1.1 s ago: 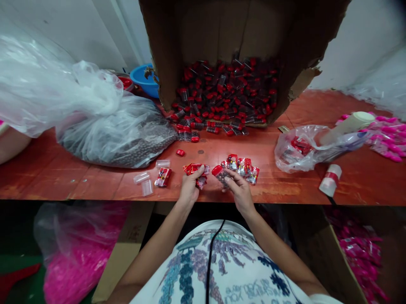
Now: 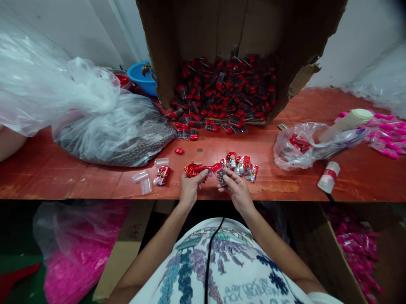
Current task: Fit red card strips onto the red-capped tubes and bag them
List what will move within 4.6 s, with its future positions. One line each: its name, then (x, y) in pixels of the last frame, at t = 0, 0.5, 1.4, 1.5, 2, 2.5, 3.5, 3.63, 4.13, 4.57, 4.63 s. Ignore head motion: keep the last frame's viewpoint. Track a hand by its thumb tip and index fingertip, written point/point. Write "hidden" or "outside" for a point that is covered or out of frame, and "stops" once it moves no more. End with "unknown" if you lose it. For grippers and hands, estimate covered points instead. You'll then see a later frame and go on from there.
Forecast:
stack of red printed card sleeves: (193, 171) (192, 169) (195, 170) (196, 170) (199, 171) (200, 171) (219, 166) (230, 169) (302, 215) (289, 212) (285, 212)
bunch of sleeved tubes: (240, 166) (240, 166) (240, 166) (240, 166) (240, 166) (240, 166) (233, 162) (243, 167) (307, 223) hidden hidden
left hand: (208, 171)/(201, 164) (207, 169)/(203, 168) (213, 174)/(208, 169) (214, 175)/(209, 167) (215, 178)/(208, 163) (216, 177)/(212, 173) (229, 172)/(230, 157) (237, 178)/(240, 167) (301, 225)/(311, 207) (307, 225)/(295, 206) (304, 223)/(292, 204)
right hand: (224, 177)/(222, 169) (221, 182)/(220, 172) (222, 184)/(218, 173) (222, 183)/(219, 172) (222, 182)/(219, 174) (221, 182)/(220, 170) (232, 167)/(236, 153) (242, 172)/(245, 160) (311, 224)/(312, 213) (305, 235)/(300, 226) (295, 231)/(289, 221)

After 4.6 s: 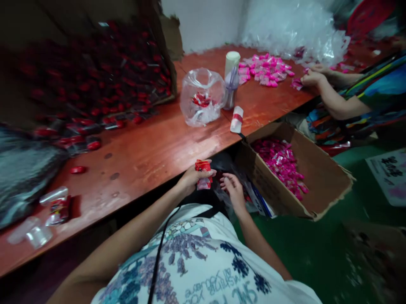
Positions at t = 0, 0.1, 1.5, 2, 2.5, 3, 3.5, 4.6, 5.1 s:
stack of red printed card sleeves: (204, 171) (198, 174) (114, 158) (113, 157) (111, 156) (110, 155) (102, 163) (106, 190) (87, 208)
heap of red-capped tubes: (95, 80) (95, 80) (101, 95) (104, 106) (105, 110) (105, 114) (104, 115) (108, 108) (108, 108)
left hand: (215, 174)/(211, 163) (209, 174)/(206, 163) (108, 165)/(112, 153) unknown
right hand: (225, 181)/(224, 176) (212, 183)/(211, 177) (108, 35)/(116, 26) (103, 70)/(108, 66) (104, 91)/(102, 83) (98, 127)/(98, 118) (114, 133)/(113, 119) (125, 180)/(126, 182) (121, 180)/(118, 180)

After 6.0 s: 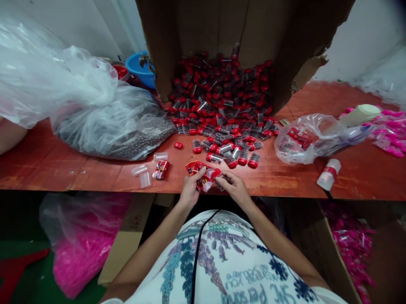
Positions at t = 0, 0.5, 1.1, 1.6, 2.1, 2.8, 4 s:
stack of red printed card sleeves: (196, 171) (199, 172) (200, 172) (204, 171) (207, 171) (210, 172) (215, 174)
left hand: (206, 169)/(204, 169) (208, 170)/(206, 169) (209, 171)/(206, 171) (214, 172)/(211, 171) (222, 176)/(218, 173) (223, 177)/(217, 173) (227, 179)/(222, 174)
right hand: (218, 179)/(216, 177) (222, 182)/(219, 179) (222, 185)/(218, 183) (224, 183)/(224, 177) (224, 183)/(222, 176) (223, 185)/(223, 176) (224, 186)/(224, 172)

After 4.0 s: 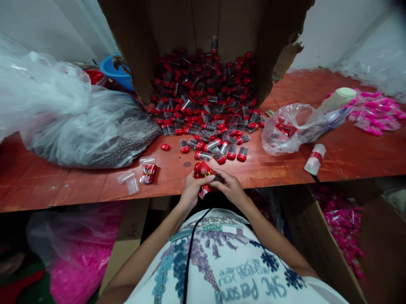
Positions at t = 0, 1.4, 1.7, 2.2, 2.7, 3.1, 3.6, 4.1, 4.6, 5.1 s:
stack of red printed card sleeves: (201, 172) (187, 173) (188, 174) (186, 171) (184, 169) (186, 166) (186, 167) (191, 169) (199, 172) (209, 175)
red-capped tube: (209, 172) (257, 167) stops
red-capped tube: (219, 155) (220, 156) (214, 170) (208, 176) (208, 177) (208, 176) (205, 173) (204, 174) (212, 177) (220, 179)
left hand: (213, 176)/(209, 172) (196, 168)/(192, 169) (194, 167)/(192, 169) (197, 166)/(195, 167) (198, 168)/(194, 167) (204, 173)/(200, 170) (204, 173)/(200, 168) (209, 178)/(205, 172) (214, 181)/(211, 176) (222, 183)/(220, 180)
right hand: (212, 183)/(211, 169) (223, 161)/(214, 154) (215, 172)/(210, 169) (210, 173)/(206, 172) (211, 174)/(209, 169) (210, 176)/(210, 173) (209, 180)/(207, 169) (210, 182)/(213, 164) (215, 186)/(215, 174) (222, 188)/(223, 180)

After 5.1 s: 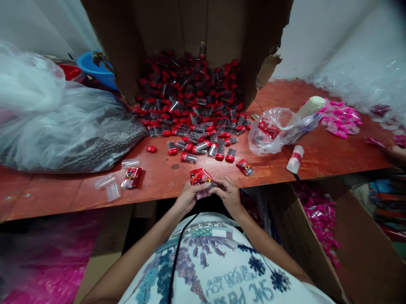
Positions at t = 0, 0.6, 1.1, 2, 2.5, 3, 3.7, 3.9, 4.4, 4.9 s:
stack of red printed card sleeves: (197, 177) (193, 174) (189, 173) (185, 172) (182, 169) (183, 167) (184, 167) (183, 168) (188, 168) (189, 167)
red-capped tube: (208, 179) (235, 171) stops
red-capped tube: (230, 155) (230, 155) (230, 155) (215, 167) (204, 176) (205, 175) (209, 175) (209, 175) (206, 174) (209, 172)
left hand: (210, 184)/(209, 182) (206, 180)/(203, 177) (202, 174)/(199, 170) (193, 169)/(191, 167) (196, 169)/(192, 167) (200, 171)/(194, 169) (200, 171)/(194, 170) (200, 172)/(195, 168) (203, 175)/(199, 171) (205, 173)/(201, 170)
right hand: (211, 189)/(212, 181) (213, 182)/(211, 177) (216, 169)/(206, 163) (220, 163)/(216, 158) (206, 176)/(203, 169) (207, 176)/(207, 171) (208, 180)/(206, 172) (209, 179)/(209, 171) stops

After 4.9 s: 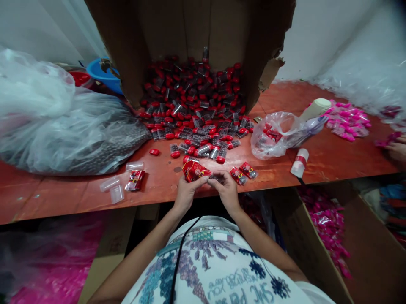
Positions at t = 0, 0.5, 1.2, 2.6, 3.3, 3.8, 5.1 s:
stack of red printed card sleeves: (191, 171) (193, 169) (197, 172) (188, 177) (180, 177) (178, 174) (187, 172)
red-capped tube: (211, 176) (210, 176) (210, 177) (237, 177) stops
red-capped tube: (221, 155) (221, 155) (221, 155) (221, 155) (202, 181) (199, 186) (205, 179)
left hand: (207, 177)/(203, 173) (208, 177)/(205, 173) (213, 183)/(208, 179) (198, 174)/(195, 174) (190, 169)/(187, 172) (192, 172)/(189, 173) (206, 181)/(199, 176)
right hand: (211, 181)/(213, 176) (211, 185)/(214, 172) (213, 190)/(214, 171) (214, 170)/(204, 166) (203, 183)/(199, 173) (200, 187)/(199, 175) (209, 185)/(208, 177)

